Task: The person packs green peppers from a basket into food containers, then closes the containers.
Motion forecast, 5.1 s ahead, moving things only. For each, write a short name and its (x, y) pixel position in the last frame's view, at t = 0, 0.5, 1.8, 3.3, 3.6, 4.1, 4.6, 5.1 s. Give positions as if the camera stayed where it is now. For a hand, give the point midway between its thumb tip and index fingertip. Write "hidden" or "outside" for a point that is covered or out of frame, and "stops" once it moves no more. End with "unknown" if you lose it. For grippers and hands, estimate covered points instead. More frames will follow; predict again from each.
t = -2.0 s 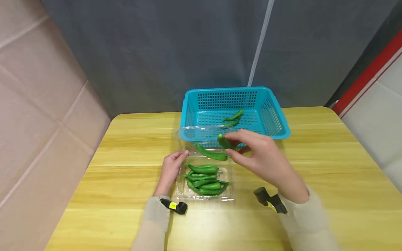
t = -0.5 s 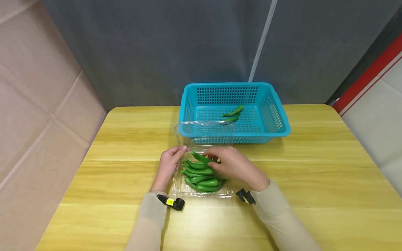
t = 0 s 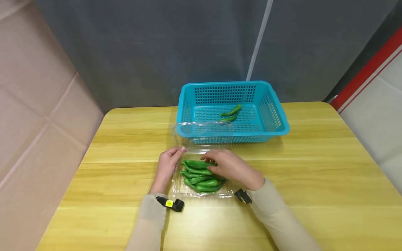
right hand: (204, 165) (204, 160) (202, 171) (210, 154) (219, 147) (234, 129) (239, 121) (239, 117)

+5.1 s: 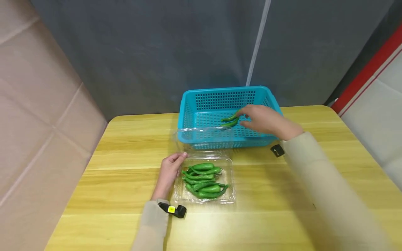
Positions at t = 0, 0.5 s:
right hand: (238, 121) (232, 114)

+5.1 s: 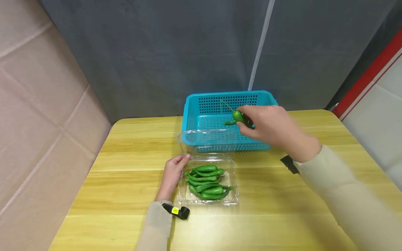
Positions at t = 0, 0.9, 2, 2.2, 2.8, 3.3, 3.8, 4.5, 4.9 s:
thick green pepper: (241, 118) (231, 144) (220, 160) (217, 169) (213, 182) (210, 191) stops
right hand: (245, 123) (228, 147) (217, 163) (214, 171) (210, 184) (210, 194) (208, 194) (208, 191) (207, 187)

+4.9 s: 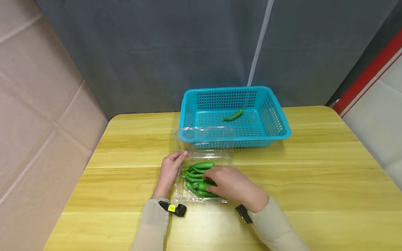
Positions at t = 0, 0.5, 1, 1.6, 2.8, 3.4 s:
right hand: (204, 186) (209, 176) (225, 158) (247, 137) (240, 108) (238, 102)

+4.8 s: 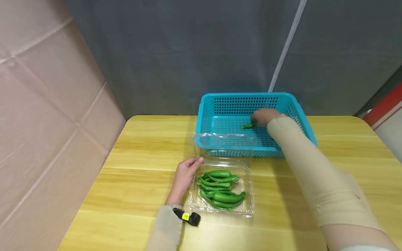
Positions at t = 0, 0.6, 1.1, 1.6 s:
slender green pepper: (252, 125) (255, 126) (256, 123) (255, 113)
right hand: (255, 123) (260, 126) (263, 122) (262, 117)

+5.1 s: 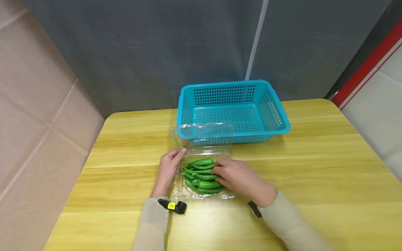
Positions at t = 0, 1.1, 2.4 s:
right hand: (214, 179) (233, 143) (233, 148)

